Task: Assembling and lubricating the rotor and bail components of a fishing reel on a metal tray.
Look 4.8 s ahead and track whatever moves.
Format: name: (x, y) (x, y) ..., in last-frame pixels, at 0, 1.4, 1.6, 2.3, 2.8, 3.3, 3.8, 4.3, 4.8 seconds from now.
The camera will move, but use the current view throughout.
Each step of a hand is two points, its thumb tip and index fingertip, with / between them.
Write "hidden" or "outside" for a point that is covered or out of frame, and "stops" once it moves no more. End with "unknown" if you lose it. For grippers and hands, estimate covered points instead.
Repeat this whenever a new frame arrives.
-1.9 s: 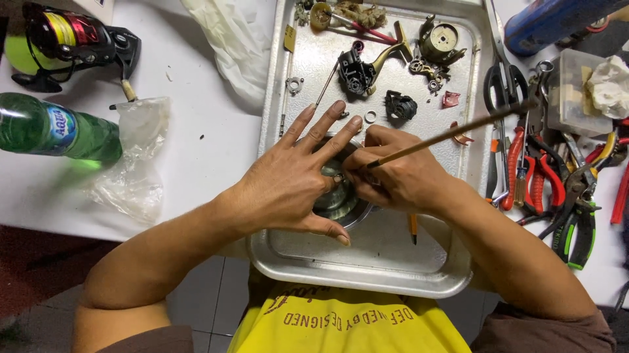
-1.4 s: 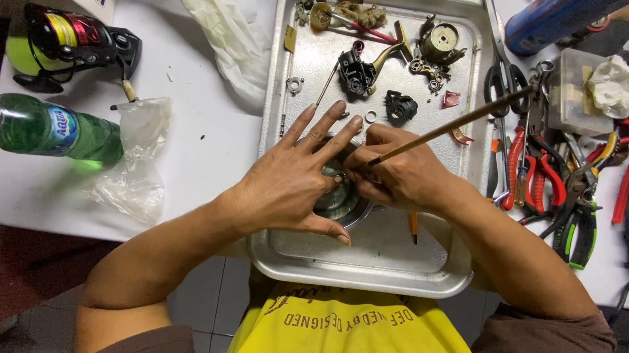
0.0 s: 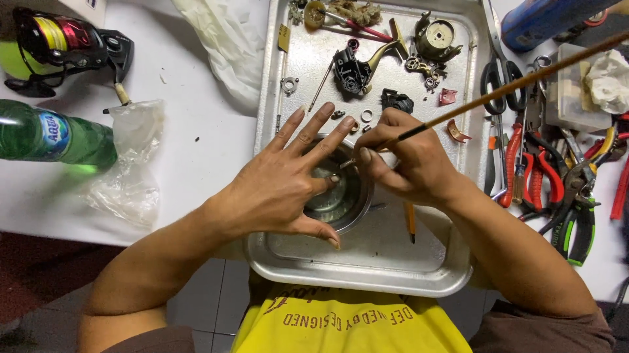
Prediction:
long wooden paintbrush: (462, 109) (499, 53) (502, 57) (476, 66) stops
small metal ball bearing: (334, 178) hidden hidden hidden (333, 175) (351, 179) (360, 178) (347, 175) (331, 162)
left hand: (340, 247)/(330, 184) (339, 177)/(321, 177) (334, 191)/(327, 176) (342, 183)/(327, 176) (333, 176)/(329, 172) (348, 174)/(351, 177) (353, 172)/(347, 167) (343, 178)/(343, 140) (322, 165)/(328, 122)
right hand: (363, 154)/(362, 151) (456, 114)/(479, 117) (481, 115)/(521, 124) (469, 112)/(517, 129) (471, 113)/(520, 124) (363, 204)/(380, 174) (354, 188)/(365, 168) (347, 183)/(352, 166) (368, 203)/(369, 162)

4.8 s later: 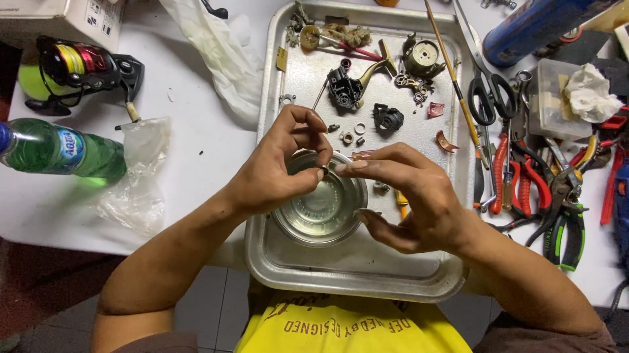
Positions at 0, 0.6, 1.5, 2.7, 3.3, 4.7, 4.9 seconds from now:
left hand: (317, 173)/(321, 133) (318, 171)/(316, 127) (321, 180)/(326, 137) (323, 171)/(319, 129) (322, 173)/(319, 131) (319, 169)/(314, 127) (328, 182)/(326, 137)
right hand: (359, 208)/(358, 168) (356, 215)/(338, 163) (364, 215)/(342, 165) (359, 214)/(339, 173) (349, 247)/(337, 169) (352, 254)/(337, 161) (351, 259)/(336, 166)

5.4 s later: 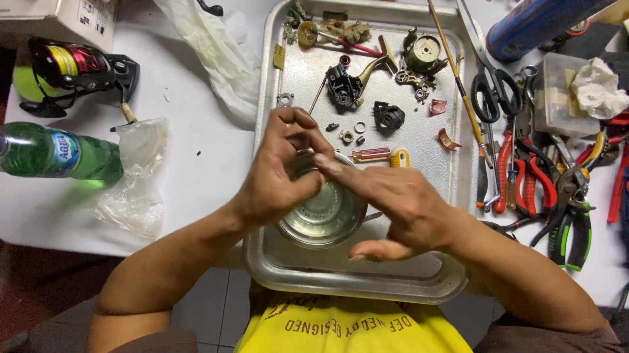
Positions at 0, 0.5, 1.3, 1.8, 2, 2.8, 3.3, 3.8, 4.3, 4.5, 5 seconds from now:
small metal ball bearing: (322, 173) (314, 158) (317, 166) (315, 163) (322, 170) (321, 166) (323, 165) (319, 163) (321, 160) (317, 157) (321, 165)
left hand: (319, 171)/(313, 130) (305, 162)/(294, 122) (313, 167)/(299, 128) (308, 168)/(292, 126) (317, 173)/(309, 130) (316, 170)/(306, 129) (317, 169)/(303, 132) (313, 168)/(301, 127) (315, 166)/(299, 129) (310, 163)/(293, 125) (314, 168)/(301, 133)
right hand: (350, 257)/(333, 171) (363, 239)/(341, 169) (362, 253)/(335, 171) (364, 262)/(347, 162) (364, 256)/(349, 159) (366, 250)/(341, 163) (384, 247)/(351, 173) (369, 255)/(339, 174) (380, 241)/(351, 168) (376, 242)/(346, 174) (372, 245)/(337, 173)

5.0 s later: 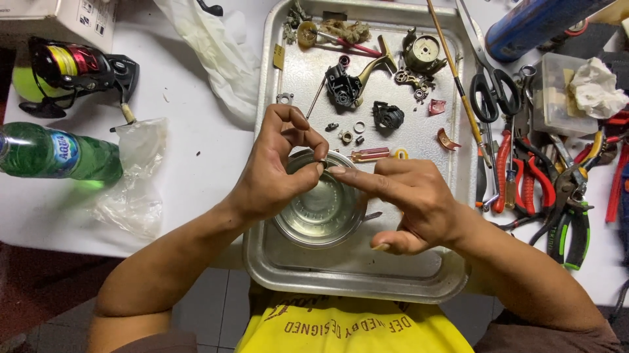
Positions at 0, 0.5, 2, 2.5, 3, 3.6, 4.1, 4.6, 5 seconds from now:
small metal ball bearing: (323, 164) (320, 163) (322, 166) (320, 161) (322, 162) (319, 161) (318, 165) (313, 154) (326, 159)
left hand: (317, 167)/(304, 132) (320, 166)/(305, 131) (319, 167)/(309, 132) (314, 166)/(303, 129) (314, 168)/(305, 131) (312, 166)/(303, 129) (312, 170)/(306, 130) (306, 159)/(291, 120) (324, 165)/(308, 126)
right hand: (374, 244)/(340, 172) (367, 242)/(335, 168) (371, 243)/(337, 166) (381, 235)/(345, 175) (381, 234)/(346, 171) (376, 243)/(345, 167) (363, 250)/(336, 178) (422, 149)/(411, 124) (472, 101)/(457, 88)

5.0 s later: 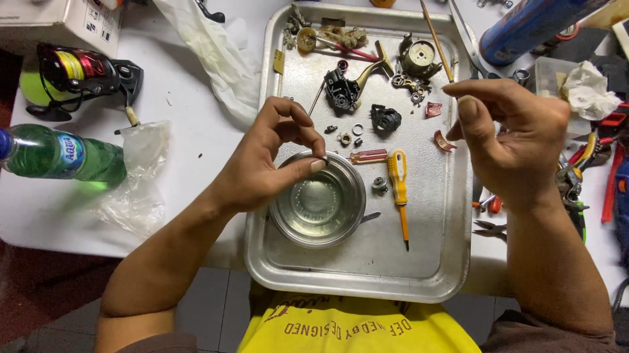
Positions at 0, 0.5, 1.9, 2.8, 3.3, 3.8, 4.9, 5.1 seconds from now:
small metal ball bearing: (323, 159) (345, 182) (267, 103) (313, 136) (348, 160) (353, 182) (365, 191) (365, 190)
small piece of sandpaper: (278, 62) (278, 62) (273, 63) (323, 127) (387, 161) (381, 176) (371, 190) (371, 188)
left hand: (322, 165)/(306, 127) (339, 186)/(329, 160) (262, 107)/(267, 90) (308, 143)/(298, 101) (343, 164)/(341, 140) (349, 183)/(346, 150) (361, 193)/(359, 159) (360, 192)/(359, 158)
right hand: (463, 101)/(450, 90) (345, 193)/(351, 186) (292, 72)/(291, 70) (337, 132)/(336, 144) (395, 161)/(400, 173) (386, 193)/(374, 191) (373, 197)/(373, 192) (372, 193)/(365, 196)

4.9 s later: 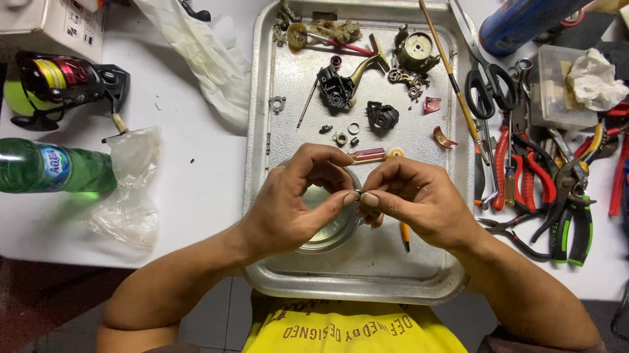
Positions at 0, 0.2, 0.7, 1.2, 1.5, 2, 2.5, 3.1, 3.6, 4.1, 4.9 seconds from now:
left hand: (353, 198)/(349, 163) (351, 197)/(349, 162) (354, 202)/(358, 198) (348, 200)/(351, 205) (347, 199)/(349, 206) (348, 199)/(348, 207) (350, 196)/(350, 204) (348, 195)/(349, 203) (350, 194)/(351, 201) (354, 193)/(357, 200) (357, 205)/(357, 197)
right hand: (367, 200)/(367, 194) (365, 197)/(359, 199) (368, 199)/(367, 199) (377, 191)/(366, 180) (369, 195)/(361, 180) (359, 198)/(352, 185) (360, 192)/(354, 181) (362, 190)/(354, 177) (360, 190)/(353, 179) (364, 189)/(356, 178) (356, 189)/(350, 177)

